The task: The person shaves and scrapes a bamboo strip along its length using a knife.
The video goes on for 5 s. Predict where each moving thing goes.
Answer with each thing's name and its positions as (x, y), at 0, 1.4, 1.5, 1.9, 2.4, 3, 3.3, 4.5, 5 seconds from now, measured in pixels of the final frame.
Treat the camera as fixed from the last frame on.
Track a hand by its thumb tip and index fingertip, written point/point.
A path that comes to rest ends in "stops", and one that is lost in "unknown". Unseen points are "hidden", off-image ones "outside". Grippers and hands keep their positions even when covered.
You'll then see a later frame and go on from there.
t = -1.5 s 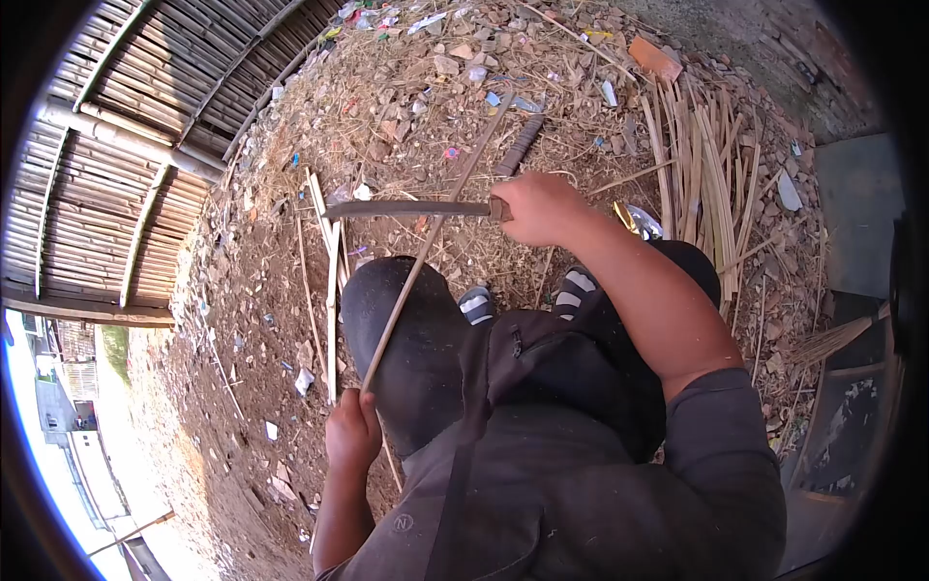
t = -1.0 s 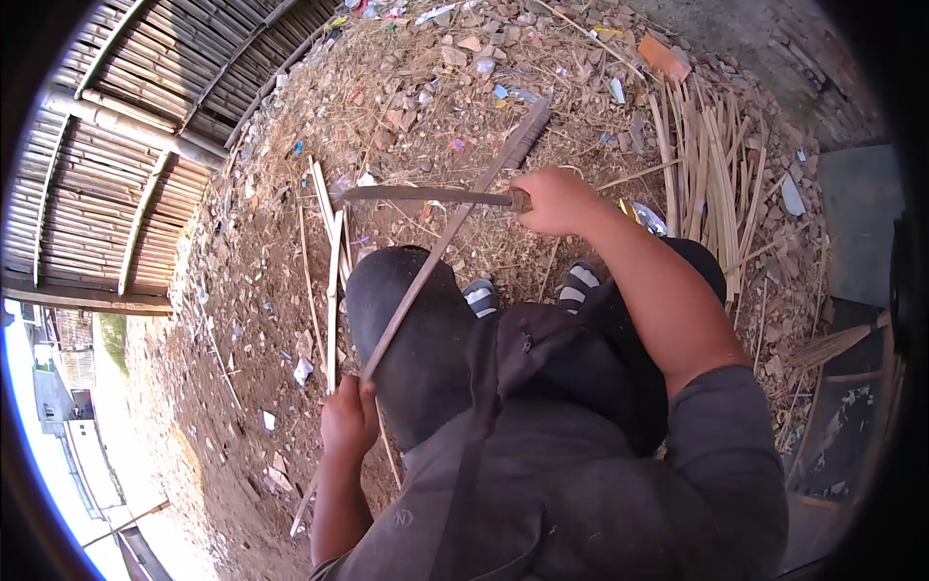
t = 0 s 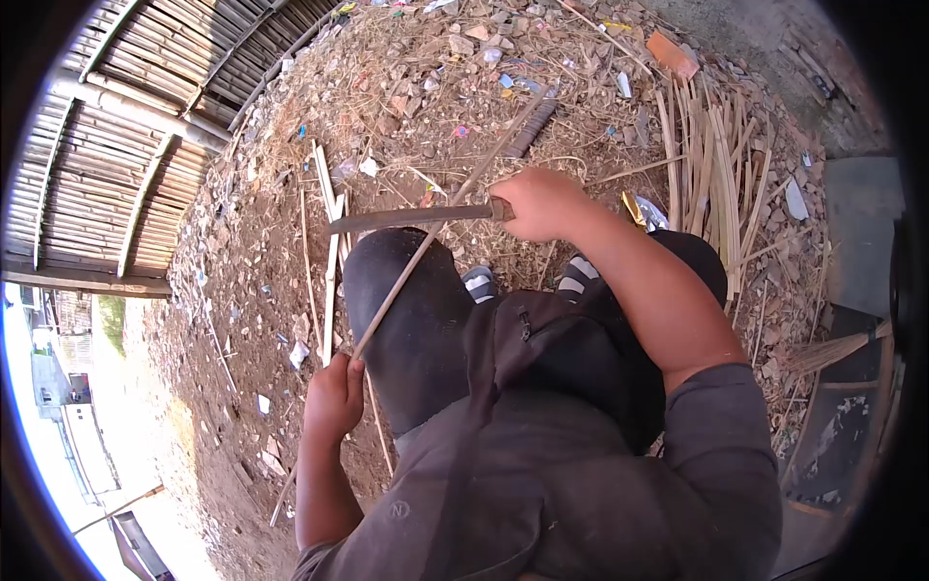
long knife with wooden handle: (436, 215) (469, 132) (447, 166) (449, 183) (451, 187) (430, 181) (433, 160) (429, 167) (428, 170)
long thin bamboo strip: (422, 248) (420, 233) stops
right hand: (511, 224)/(513, 206) (531, 181)/(534, 168) (521, 198)/(528, 180) (527, 205)/(530, 188) (524, 205)/(537, 185) (507, 208)/(507, 189) (506, 198)/(507, 185) stops

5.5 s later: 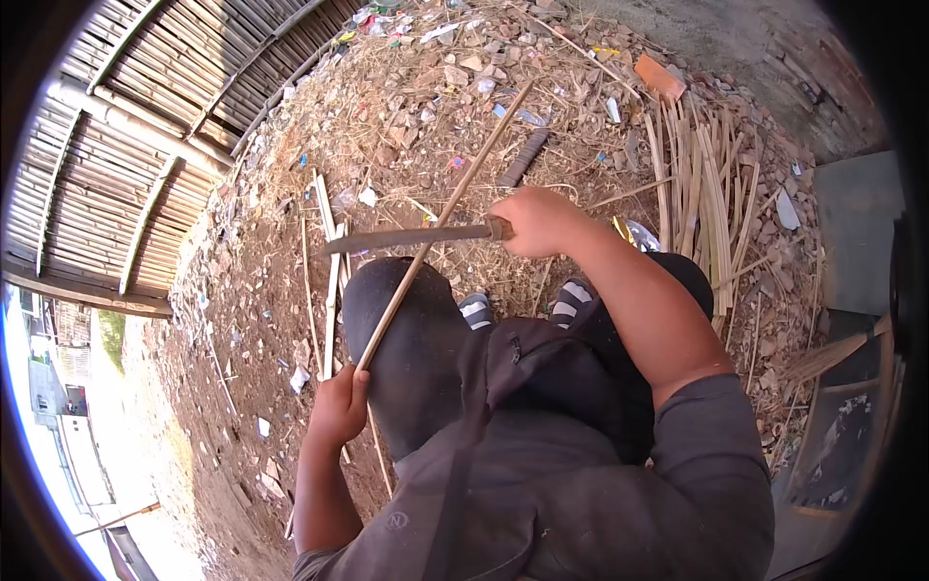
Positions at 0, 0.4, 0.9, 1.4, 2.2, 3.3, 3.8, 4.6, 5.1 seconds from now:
long knife with wooden handle: (430, 235) (440, 185) (445, 173) (437, 230) (443, 196) (460, 160) (447, 187) (449, 211) (544, 118)
long thin bamboo strip: (421, 256) (415, 256) (415, 254) (423, 262) (419, 264) (412, 262) (414, 256) (410, 271) (414, 268)
left hand: (363, 372)/(358, 385) (359, 368)/(358, 390) (354, 367)/(353, 392) (355, 370)/(350, 388) (361, 370)/(353, 383) (362, 378)/(351, 389) (355, 373)/(344, 385) (350, 389)/(340, 399) (336, 398)/(329, 410)
right hand: (512, 232)/(505, 216) (514, 225)/(508, 210) (518, 212)/(517, 199) (526, 233)/(521, 210) (523, 227)/(522, 217) (530, 207)/(525, 194) (520, 219)/(517, 206) (538, 225)/(532, 212) (584, 165)/(591, 163)

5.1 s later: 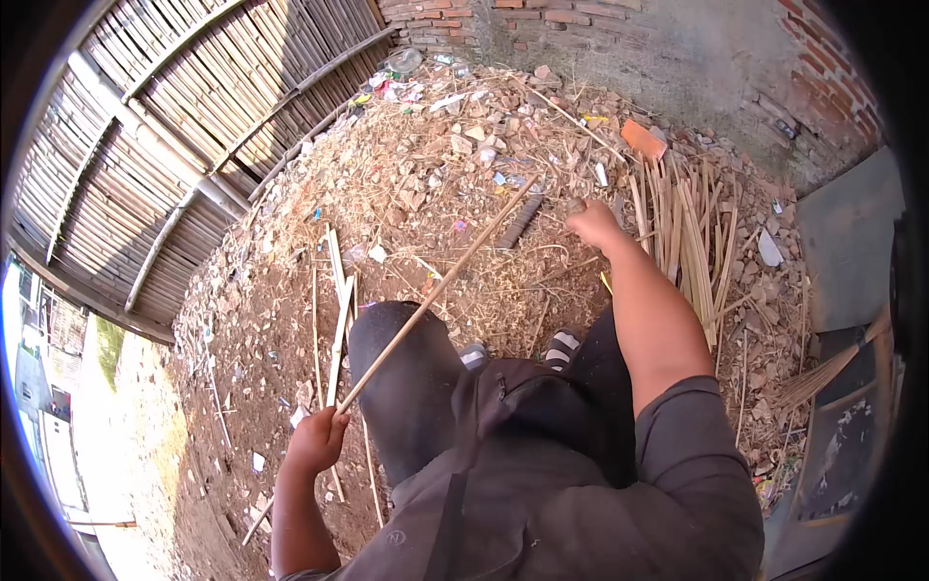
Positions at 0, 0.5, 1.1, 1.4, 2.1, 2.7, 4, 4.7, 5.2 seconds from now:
long knife with wooden handle: (534, 183) (530, 122) (437, 152) (456, 142) (522, 129) (444, 272) (437, 291) (431, 279) (453, 236)
long thin bamboo strip: (422, 308) (398, 293) (414, 279) (430, 272) (456, 274) (444, 281) (456, 296) (442, 290) (438, 289)
left hand: (346, 416)/(337, 429) (354, 415)/(364, 437) (372, 390)/(383, 414) (376, 399)/(372, 399) (371, 456)/(364, 462) (374, 437)/(366, 451) (367, 425)/(356, 438) (368, 422)/(359, 437) (368, 417)/(358, 431)
right hand: (568, 222)/(574, 220) (525, 190)/(536, 192) (448, 241)/(445, 235) (462, 228)/(457, 223) (534, 195)/(536, 186) (506, 282)/(507, 266) (503, 281)/(506, 273) (504, 278)/(504, 269) (510, 258)/(511, 252)

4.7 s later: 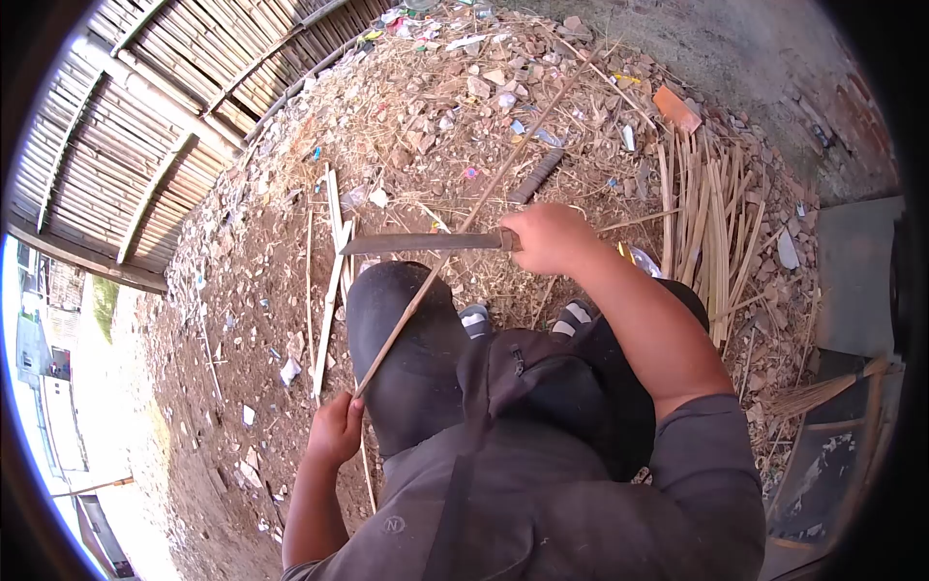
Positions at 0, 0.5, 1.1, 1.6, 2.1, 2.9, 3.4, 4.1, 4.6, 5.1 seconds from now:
long knife with wooden handle: (438, 241) (467, 191) (444, 261) (494, 157) (474, 184) (518, 145) (485, 166) (416, 268) (417, 253) (431, 234)
long thin bamboo strip: (450, 251) (445, 251) (456, 237) (448, 238) (448, 232) (447, 241) (435, 236) (443, 237) (444, 236) (448, 244)
left hand: (359, 399)/(350, 413) (359, 393)/(348, 406) (351, 394)/(339, 407) (349, 396)/(339, 410) (341, 390)/(333, 405) (331, 396)/(323, 408) (338, 397)/(341, 423) (369, 376)/(367, 394) (369, 375)/(363, 393) (365, 381)/(359, 399)
right hand: (525, 248)/(525, 237) (532, 224)/(533, 216) (529, 258)/(525, 243) (551, 222)/(544, 204) (539, 227)/(541, 217) (572, 198)/(575, 187) (541, 217)/(550, 199) (488, 273)/(490, 260) (491, 265)/(490, 252) (504, 258)/(504, 248)

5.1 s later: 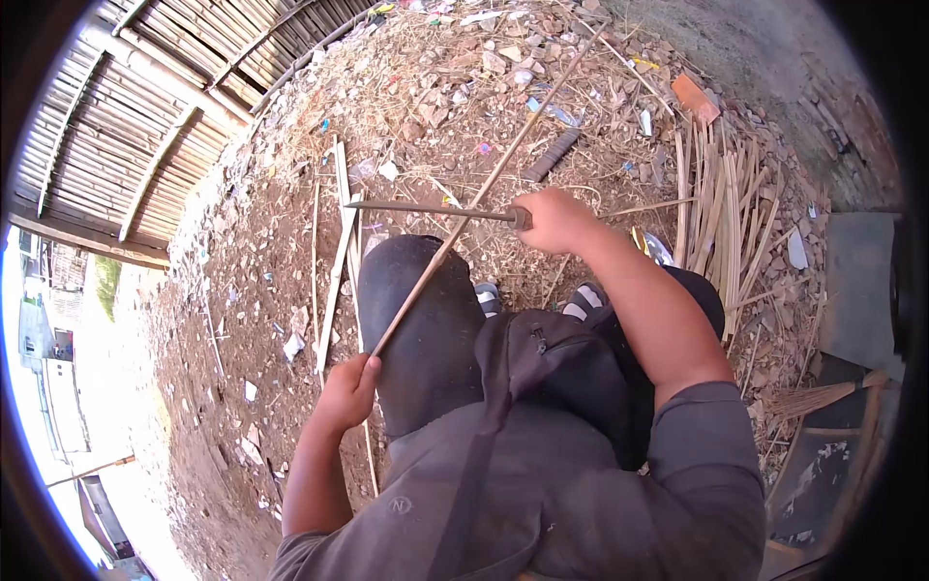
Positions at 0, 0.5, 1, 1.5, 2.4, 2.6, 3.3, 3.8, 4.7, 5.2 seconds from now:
long knife with wooden handle: (447, 211) (440, 227) (457, 192) (456, 204) (607, 102) (599, 100) (559, 97) (516, 112) (531, 109) (548, 102)
long thin bamboo strip: (464, 221) (471, 212) (469, 215) (468, 218) (469, 219) (469, 217) (488, 220) (482, 220) (490, 227) (484, 222)
left hand: (374, 362)/(366, 381) (370, 362)/(364, 378) (370, 368)/(363, 384) (361, 375)/(354, 392) (342, 398)/(338, 417) (345, 397)/(338, 414) (365, 382)/(351, 371) (360, 380)/(351, 370) (356, 385)/(351, 376) (349, 387)/(347, 381)
right hand: (523, 238)/(523, 228) (520, 233)/(522, 223) (533, 213)/(533, 202) (539, 218)/(535, 206) (583, 151)/(587, 154) (573, 150)/(576, 154) (551, 177)/(542, 164) (553, 197)/(542, 180) (540, 196)/(536, 184) (557, 189)/(559, 181)

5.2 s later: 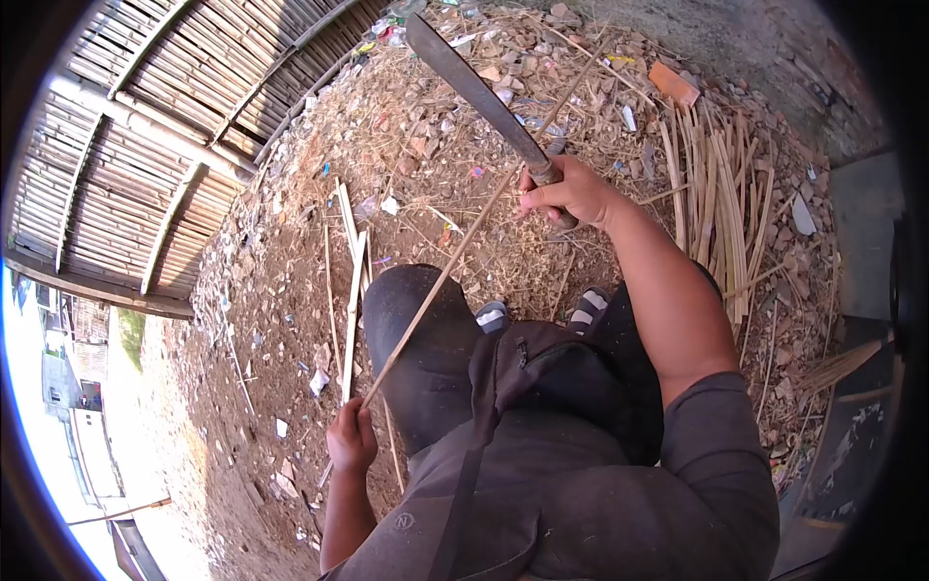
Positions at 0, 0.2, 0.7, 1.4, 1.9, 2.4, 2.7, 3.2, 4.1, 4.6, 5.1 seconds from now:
long knife with wooden handle: (502, 121) (532, 99) (463, 179) (454, 212) (483, 149) (469, 169) (456, 226) (460, 192) (459, 203) (471, 178) (467, 222)
long thin bamboo strip: (464, 243) (460, 235) (453, 223) (450, 230) (457, 240) (449, 244) (455, 259) (439, 256) (448, 269) (445, 266) (443, 261)
left hand: (363, 409)/(362, 403) (361, 411)/(360, 404) (363, 403)/(370, 412) (378, 400)/(370, 407) (370, 413)/(359, 425) (377, 410)/(364, 422) (381, 406)/(368, 412) (378, 407)/(363, 414) (361, 413)/(346, 420) (357, 419)/(343, 418) (373, 383)/(362, 390)
right hand: (525, 201)/(526, 193) (539, 177)/(541, 170) (536, 207)/(541, 191) (527, 223)/(529, 207) (542, 188)/(544, 175) (536, 204)/(541, 195) (531, 233)/(531, 225) (533, 216)/(530, 206) (537, 216)/(532, 201) (543, 205)/(540, 191) (540, 228)/(538, 214)

